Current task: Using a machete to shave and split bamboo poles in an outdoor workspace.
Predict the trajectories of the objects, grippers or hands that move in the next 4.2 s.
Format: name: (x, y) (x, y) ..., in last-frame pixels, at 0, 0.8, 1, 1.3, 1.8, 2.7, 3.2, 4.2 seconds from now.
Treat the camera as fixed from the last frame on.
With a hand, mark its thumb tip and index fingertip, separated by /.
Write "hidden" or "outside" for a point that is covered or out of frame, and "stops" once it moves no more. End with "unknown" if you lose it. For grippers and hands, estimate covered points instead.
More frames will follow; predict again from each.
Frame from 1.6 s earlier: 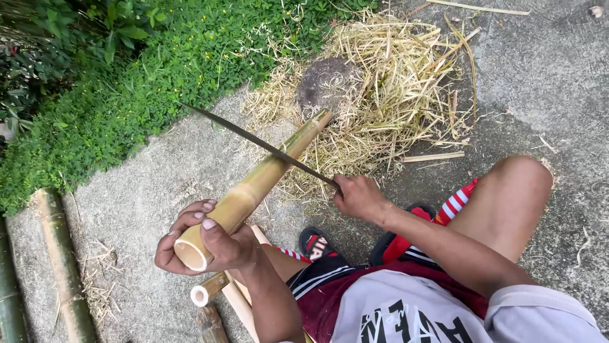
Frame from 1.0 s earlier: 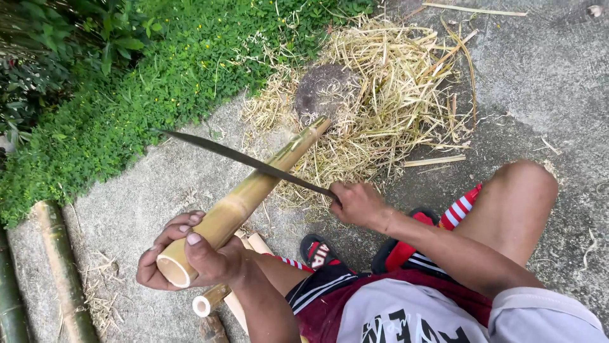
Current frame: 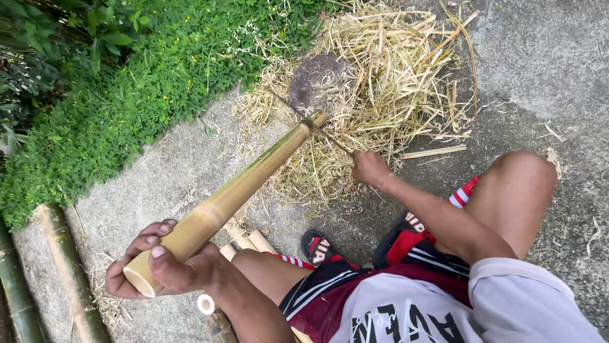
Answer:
machete: (319, 131) (276, 159) (218, 189) (266, 157) (263, 158) (296, 132) (291, 141) (294, 140)
left hand: (154, 247)/(125, 266) (175, 239)/(140, 258) (181, 236)/(145, 253) (171, 236)/(140, 253) (166, 239)/(134, 261) (154, 245)/(122, 267) (152, 240)/(122, 265) (149, 250)/(117, 273)
right hand: (357, 171)/(354, 169) (336, 197)/(335, 192) (320, 216)/(318, 204) (330, 198)/(329, 190) (336, 188)/(333, 182) (346, 175)/(341, 170) (349, 184)/(342, 177) (352, 172)/(347, 167)

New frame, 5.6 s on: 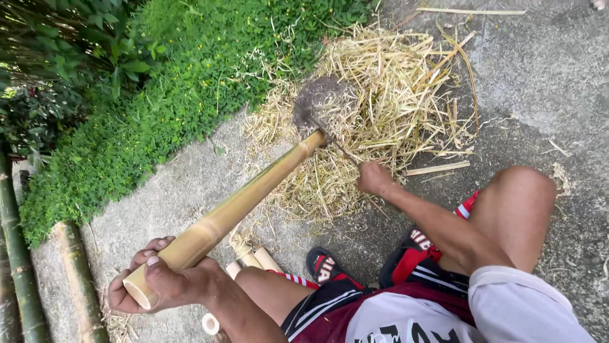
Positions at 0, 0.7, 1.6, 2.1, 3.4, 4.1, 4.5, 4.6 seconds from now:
shaved yellow bamboo pole: (226, 216) (222, 211) (216, 210) (215, 208) (217, 212) (224, 219) stops
machete: (338, 146) (350, 134) (327, 150) (327, 149) (325, 152) (328, 160) (328, 157) (335, 160)
left hand: (149, 255)/(123, 276) (137, 255)/(114, 271) (129, 250)/(104, 265) (128, 250)/(104, 264) (131, 260)/(105, 275) (148, 264)/(121, 281) (151, 271)/(122, 287) (155, 267)/(126, 282)
right hand: (371, 180)/(365, 175) (357, 155)/(354, 156) (333, 169)/(330, 176) (332, 169)/(330, 176) (335, 174)/(336, 183) (337, 175)/(336, 184) (339, 178)/(339, 185) (342, 179)/(341, 185)

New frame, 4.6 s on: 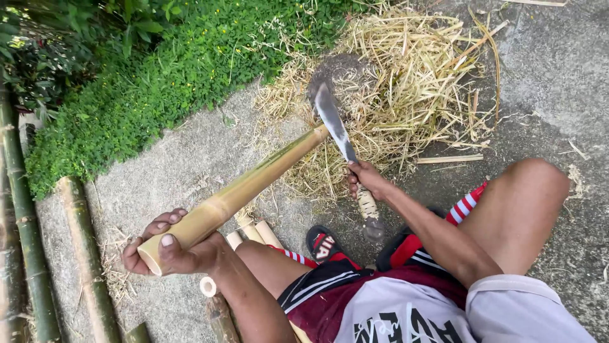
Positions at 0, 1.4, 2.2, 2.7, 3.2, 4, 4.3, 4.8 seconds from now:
shaved yellow bamboo pole: (235, 194) (220, 190) (217, 194) (215, 197) (212, 200) (210, 198) (209, 208) (206, 205)
machete: (344, 144) (312, 118) (310, 121) (310, 123) (325, 111) (309, 120) (328, 121) (317, 112)
left hand: (161, 234)/(131, 248) (152, 223)/(121, 241) (152, 227)/(120, 244) (152, 230)/(124, 247) (149, 238)/(119, 258) (151, 236)/(117, 256) (150, 243)/(123, 261) (147, 250)/(117, 267)
right hand: (349, 163)/(347, 170) (343, 150)/(346, 155) (343, 150)/(346, 153) (344, 152)/(348, 156) (351, 148)/(353, 152) (342, 152)/(347, 155) (356, 152)/(357, 155) (351, 152)/(354, 153)

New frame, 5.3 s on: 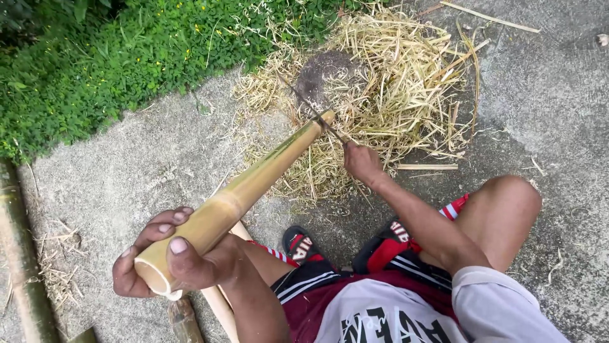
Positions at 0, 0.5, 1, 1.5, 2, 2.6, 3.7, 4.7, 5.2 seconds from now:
shaved yellow bamboo pole: (236, 197) (236, 203) (237, 196) (233, 198) (229, 200) (231, 194) (283, 191) (274, 186) (266, 188)
machete: (319, 117) (322, 117) (332, 119) (320, 122) (337, 116) (334, 121) (246, 178) (288, 137) (289, 129)
left hand: (171, 245)/(130, 262) (167, 253)/(130, 274) (162, 249)/(125, 268) (160, 250)/(124, 266) (146, 245)/(115, 265) (148, 241)/(110, 261) (241, 241)/(200, 249) (225, 240)/(182, 248) (207, 242)/(167, 253)
right hand: (346, 151)/(349, 153) (353, 149)/(355, 154) (354, 148)/(359, 153) (353, 148)/(355, 152) (362, 143)/(363, 145) (356, 151)/(356, 154) (315, 206)/(322, 203) (327, 180)/(335, 189) (328, 166)/(335, 181)

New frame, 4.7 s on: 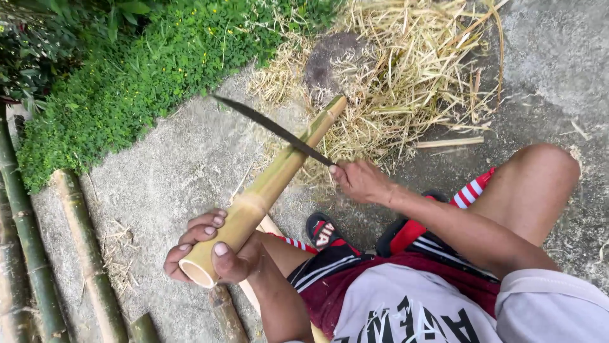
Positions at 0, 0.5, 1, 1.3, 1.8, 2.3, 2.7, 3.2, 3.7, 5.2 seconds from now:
shaved yellow bamboo pole: (264, 191) (257, 192) (252, 200) (252, 202) (254, 198) (256, 195) (261, 202) (256, 202) (253, 200) (261, 214)
machete: (287, 137) (289, 129) (286, 149) (308, 134) (302, 133) (304, 132) (278, 150) (301, 129) (301, 131) (274, 168)
left hand: (217, 245)/(182, 254) (202, 248)/(170, 259) (190, 253)/(157, 263) (190, 261)/(156, 270) (193, 260)/(158, 269) (202, 255)/(169, 260) (221, 256)/(185, 259) (212, 257)/(177, 260) (199, 257)/(166, 258) (225, 262)/(191, 263)
right hand: (329, 176)/(340, 184) (330, 162)/(340, 175) (333, 160)/(341, 174) (344, 155)/(351, 171) (342, 157)/(349, 172) (343, 166)/(351, 180) (323, 192)/(333, 196) (336, 160)/(345, 177) (342, 157)/(348, 172) (324, 194)/(333, 199)

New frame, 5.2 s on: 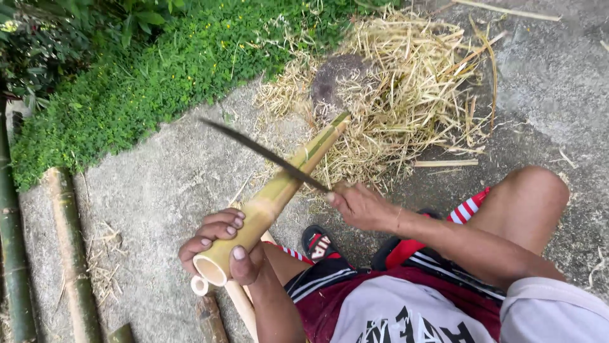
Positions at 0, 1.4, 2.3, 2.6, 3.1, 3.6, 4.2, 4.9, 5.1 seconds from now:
machete: (282, 163) (342, 121) (261, 190) (289, 155) (287, 159) (326, 129) (311, 140) (293, 157) (313, 140)
left hand: (234, 242)/(200, 242) (211, 249)/(177, 249) (242, 247)/(207, 240) (225, 244)/(193, 242) (219, 253)/(185, 251) (204, 258)/(172, 255) (228, 248)/(194, 241) (241, 253)/(207, 246) (238, 260)/(204, 254)
right hand: (329, 191)/(337, 197) (358, 145)/(365, 167) (328, 204)/(339, 211) (332, 182)/(342, 194) (335, 178)/(348, 190) (355, 152)/(362, 170) (346, 169)/(352, 184) (338, 182)/(346, 193) (344, 166)/(354, 184)

